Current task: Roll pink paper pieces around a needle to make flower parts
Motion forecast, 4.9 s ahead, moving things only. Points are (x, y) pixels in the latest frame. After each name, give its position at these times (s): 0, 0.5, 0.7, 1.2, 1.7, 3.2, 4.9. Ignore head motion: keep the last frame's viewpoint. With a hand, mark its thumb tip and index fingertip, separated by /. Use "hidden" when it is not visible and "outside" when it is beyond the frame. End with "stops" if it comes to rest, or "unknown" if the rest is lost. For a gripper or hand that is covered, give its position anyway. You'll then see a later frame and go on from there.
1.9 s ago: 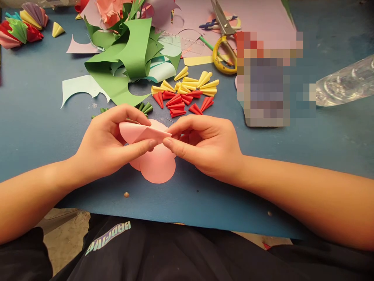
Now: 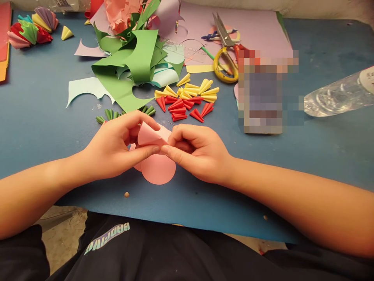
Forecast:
pink paper circle: (152, 136) (155, 140) (154, 142) (155, 147) (161, 136) (159, 143) (154, 131)
left hand: (162, 150)/(158, 134) (160, 155)/(161, 138) (158, 157)/(162, 139) (155, 164)/(167, 143) (159, 155)/(162, 153) (159, 151)/(159, 156) (157, 141)/(154, 137)
right hand: (160, 150)/(170, 154) (162, 149)/(166, 156) (162, 150)/(165, 154) (158, 155)/(165, 155) (158, 150)/(166, 143) (168, 147)/(174, 127) (166, 138)/(169, 149)

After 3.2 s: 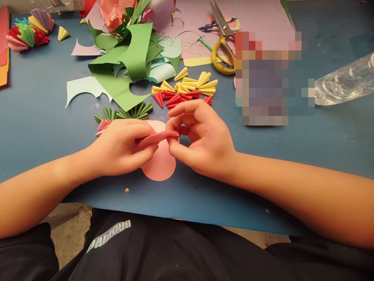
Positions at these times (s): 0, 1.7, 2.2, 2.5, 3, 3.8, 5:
pink paper circle: (157, 139) (151, 127) (152, 127) (153, 127) (154, 124) (155, 130) (157, 135)
left hand: (156, 147)/(157, 152) (154, 137)/(151, 133) (156, 126)/(151, 110) (153, 122)/(151, 107) (153, 125)/(149, 105) (157, 127)/(152, 126) (156, 138)/(151, 123)
right hand: (166, 143)/(169, 122) (162, 134)/(166, 144) (157, 145)/(167, 149) (156, 144)/(172, 147) (156, 147)/(174, 146) (151, 156)/(171, 148) (162, 141)/(157, 144)

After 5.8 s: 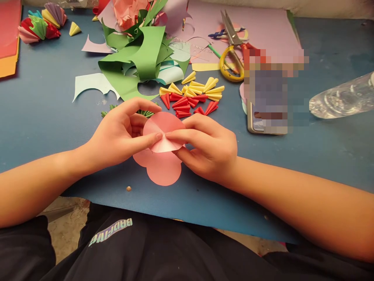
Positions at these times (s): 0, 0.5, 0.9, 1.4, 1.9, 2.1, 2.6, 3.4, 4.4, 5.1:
left hand: (163, 139)/(159, 115) (164, 142)/(160, 119) (163, 140)/(162, 128) (161, 129)/(160, 116) (150, 124)/(157, 119) (156, 131)/(160, 125) (163, 144)/(169, 127) (159, 143)/(167, 136) (163, 143)/(163, 139) (166, 142)/(169, 126)
right hand: (171, 141)/(164, 144) (172, 141)/(169, 138) (173, 135)/(169, 134) (173, 138)/(169, 141) (176, 134)/(167, 129) (172, 136)/(167, 137) (172, 137)/(169, 141) (171, 139)/(164, 137) (173, 138)/(171, 144) (166, 143)/(175, 133)

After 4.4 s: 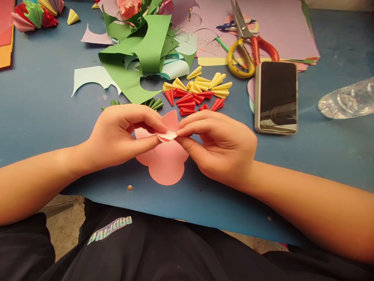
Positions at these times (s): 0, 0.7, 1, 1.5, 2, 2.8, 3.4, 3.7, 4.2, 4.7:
pink paper circle: (168, 129) (166, 136) (169, 138) (168, 138) (170, 140) (167, 140) (164, 133) (167, 140) (164, 141) (166, 128)
left hand: (166, 141)/(167, 137) (170, 140)/(174, 123) (167, 136)/(169, 131) (165, 138)/(168, 136) (166, 139)/(170, 137) (164, 139)/(156, 147) (162, 133)/(155, 139) (166, 141)/(162, 144) (161, 143)/(153, 151) (161, 139)/(166, 121)
right hand: (177, 136)/(175, 142) (170, 141)/(180, 131) (174, 135)/(180, 125) (170, 137)/(175, 127) (165, 144)/(171, 124) (170, 139)/(170, 145) (168, 139)/(190, 148) (171, 141)/(173, 144) (173, 141)/(172, 146) (173, 136)/(174, 129)

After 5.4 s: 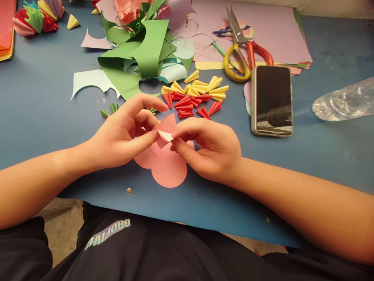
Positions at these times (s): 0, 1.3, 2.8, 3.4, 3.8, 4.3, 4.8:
pink paper circle: (165, 131) (170, 137) (164, 145) (161, 152) (160, 153) (166, 139) (175, 133)
left hand: (165, 139)/(170, 115) (171, 144)/(159, 149) (167, 149)/(173, 129) (158, 157)/(179, 131) (157, 155)/(178, 125) (165, 143)/(161, 132) (165, 137)/(163, 135)
right hand: (174, 142)/(171, 143) (167, 140)/(174, 145) (163, 151)/(167, 157) (163, 159)/(162, 161) (168, 154)/(166, 161) (170, 143)/(168, 151) (172, 136)/(171, 139)

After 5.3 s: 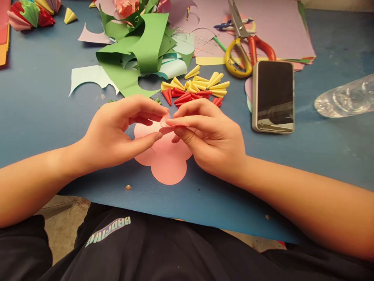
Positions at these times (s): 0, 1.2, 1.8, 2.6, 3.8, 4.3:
pink paper circle: (174, 129) (171, 130) (168, 134) (168, 135) (165, 129) (168, 151)
left hand: (165, 139)/(168, 117) (170, 141)/(172, 138) (172, 142)/(166, 124) (165, 140)/(177, 131) (162, 140)/(171, 102) (165, 155)/(172, 152)
right hand: (174, 131)/(163, 129) (166, 138)/(171, 136) (165, 142)/(174, 127) (168, 135)/(173, 142) (167, 137)/(172, 139) (177, 152)/(172, 159)

